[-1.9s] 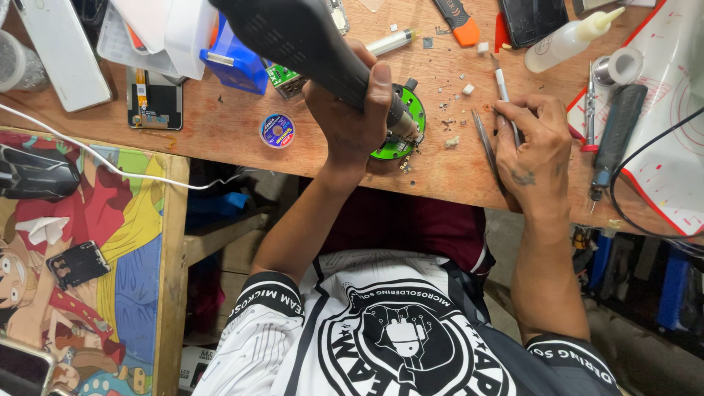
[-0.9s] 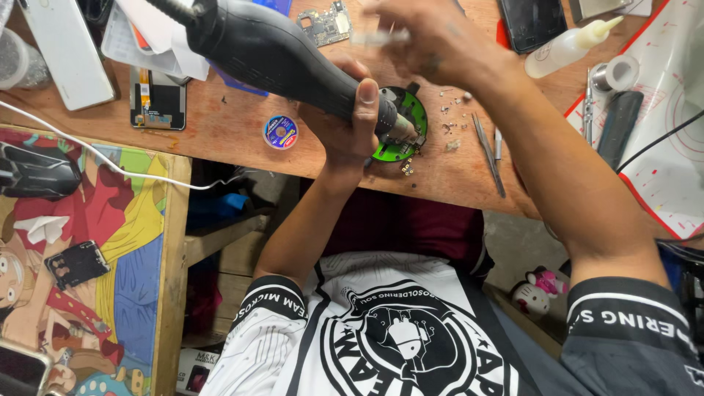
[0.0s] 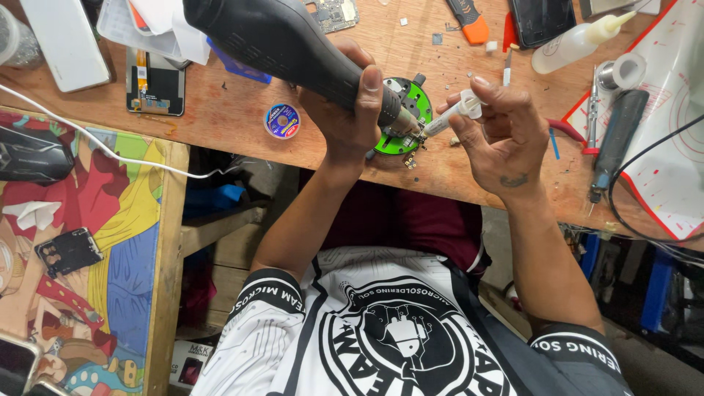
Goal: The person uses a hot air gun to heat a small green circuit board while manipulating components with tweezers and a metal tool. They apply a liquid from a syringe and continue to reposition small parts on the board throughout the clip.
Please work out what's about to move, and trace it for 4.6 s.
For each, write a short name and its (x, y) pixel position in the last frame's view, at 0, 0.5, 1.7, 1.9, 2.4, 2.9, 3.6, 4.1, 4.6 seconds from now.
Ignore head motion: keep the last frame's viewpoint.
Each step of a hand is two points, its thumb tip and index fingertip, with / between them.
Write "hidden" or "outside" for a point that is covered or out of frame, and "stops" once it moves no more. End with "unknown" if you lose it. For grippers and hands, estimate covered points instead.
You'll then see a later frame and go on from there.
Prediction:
black hot air gun: (295, 53) (295, 50) (296, 50) (297, 51) (307, 50) (326, 42) (311, 45) (313, 43) (325, 42)
white flux syringe: (453, 114) (452, 117) (456, 121) (500, 84) (480, 12) (482, 20) (449, 36) (435, 21) (435, 21)
left hand: (377, 69)/(370, 73) (378, 67)/(373, 77) (378, 64)/(373, 73) (377, 70)/(370, 71) (386, 68)/(378, 80) (400, 63)/(390, 76) (386, 62)/(378, 64) (384, 55)/(379, 60) (390, 53)/(383, 69)
right hand: (452, 118)/(475, 88) (453, 119)/(474, 91) (462, 121)/(485, 96) (505, 83)/(540, 61) (498, 35)/(511, 24) (473, 47)/(505, 47) (455, 66)/(474, 62) (511, 97)/(518, 94) (482, 133)/(494, 128)

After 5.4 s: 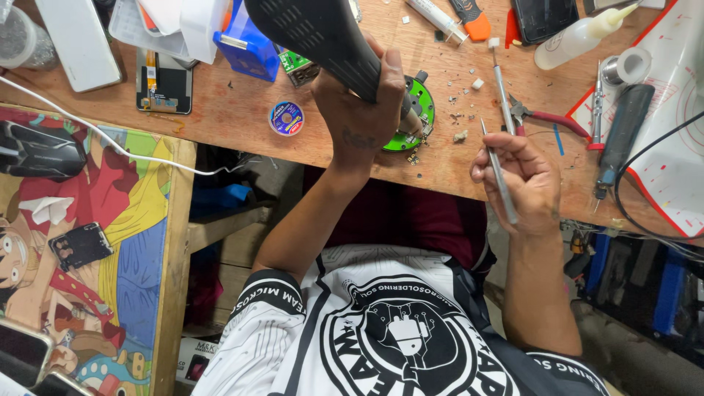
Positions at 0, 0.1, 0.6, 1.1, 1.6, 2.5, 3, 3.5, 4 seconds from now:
black hot air gun: (333, 42) (332, 45) (327, 45) (336, 42) (333, 47) (314, 49) (321, 45) (332, 47) (325, 48)
metal tweezers: (498, 174) (506, 173) (499, 179) (495, 177) (486, 167) (505, 163) (482, 168) (482, 162) (479, 163)
right hand: (499, 172)/(493, 143) (494, 175)/(492, 143) (501, 175)/(495, 159) (491, 181)/(508, 176) (482, 171)/(491, 163) (519, 168)/(516, 161) (479, 165)/(491, 164) stops

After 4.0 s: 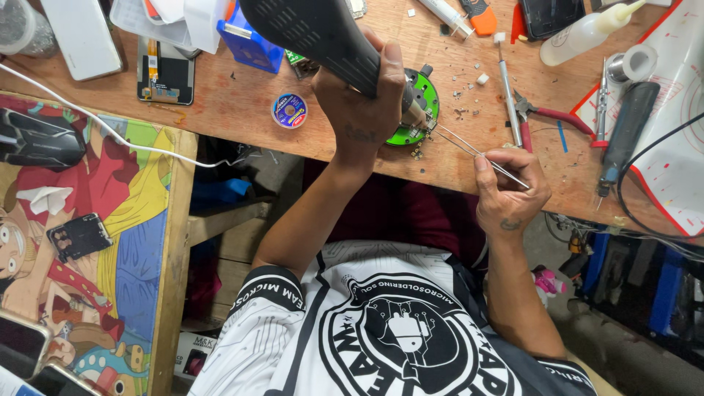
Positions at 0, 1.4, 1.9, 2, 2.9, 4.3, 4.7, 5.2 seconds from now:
metal tweezers: (483, 158) (485, 155) (487, 159) (485, 159) (496, 156) (488, 76) stops
right hand: (483, 157)/(493, 158) (484, 155)/(498, 152) (493, 160)/(502, 155) (492, 162)/(499, 157) (498, 155)/(516, 148) (487, 77)/(492, 60) (483, 77)/(487, 61) (480, 78)/(484, 63)

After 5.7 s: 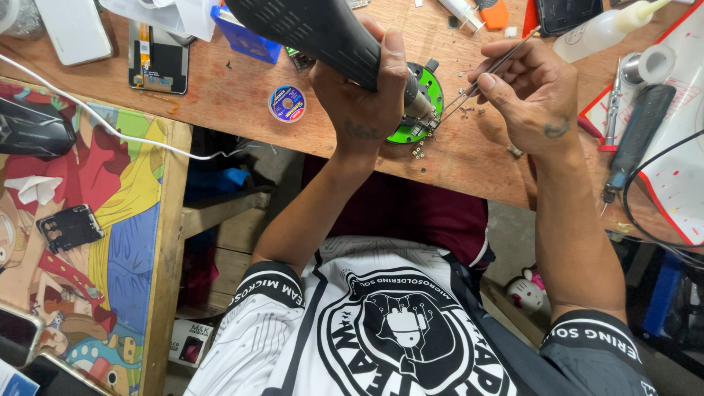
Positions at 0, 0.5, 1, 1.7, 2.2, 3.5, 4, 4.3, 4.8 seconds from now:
metal tweezers: (489, 72) (486, 70) (486, 69) (486, 70) (487, 70) (482, 164) stops
right hand: (484, 74)/(489, 56) (476, 77)/(482, 56) (476, 77)/(483, 60) (476, 77)/(484, 66) (474, 77)/(486, 68) (479, 164)/(497, 168) stops

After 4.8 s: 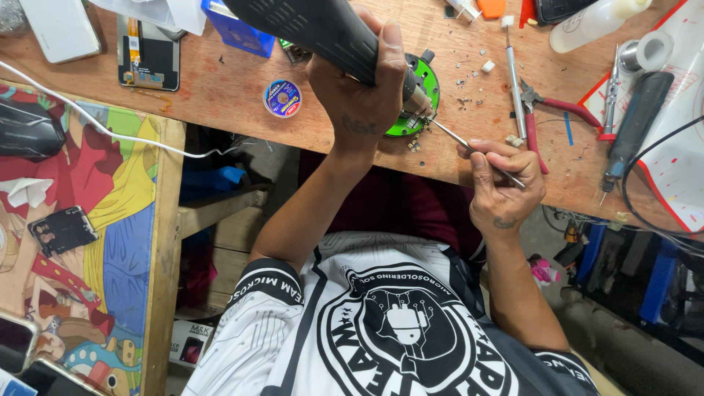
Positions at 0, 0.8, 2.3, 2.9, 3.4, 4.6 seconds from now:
right hand: (478, 154)/(495, 159) (473, 160)/(490, 163) (473, 152)/(480, 147) (473, 150)/(479, 145) (471, 149)/(477, 144) (466, 149)/(473, 144)

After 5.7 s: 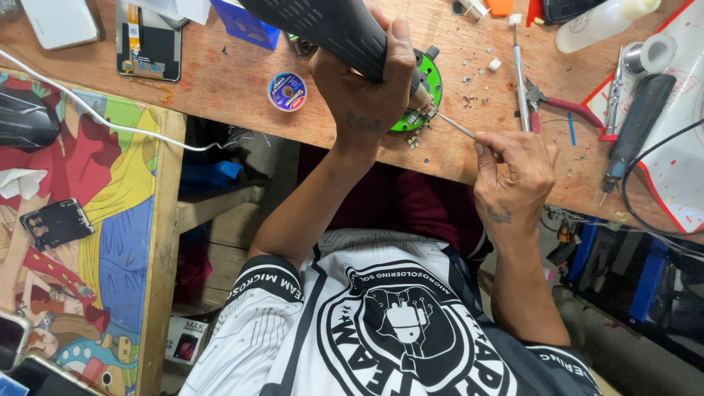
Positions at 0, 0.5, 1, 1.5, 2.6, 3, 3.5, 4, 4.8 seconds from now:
metal tweezers: (477, 139) (491, 146) (510, 153) stops
silver craft knife: (520, 84) (520, 84) (520, 84) (523, 72) (500, 148) (476, 158) (470, 159) (464, 162) (461, 160)
right hand: (476, 144)/(482, 139) (484, 150)/(489, 148) (521, 142)/(529, 137) (525, 101)/(534, 105) (503, 167)/(500, 160) (487, 159)/(479, 154) (476, 160)/(474, 153) (470, 171)/(467, 156) (462, 171)/(465, 154)

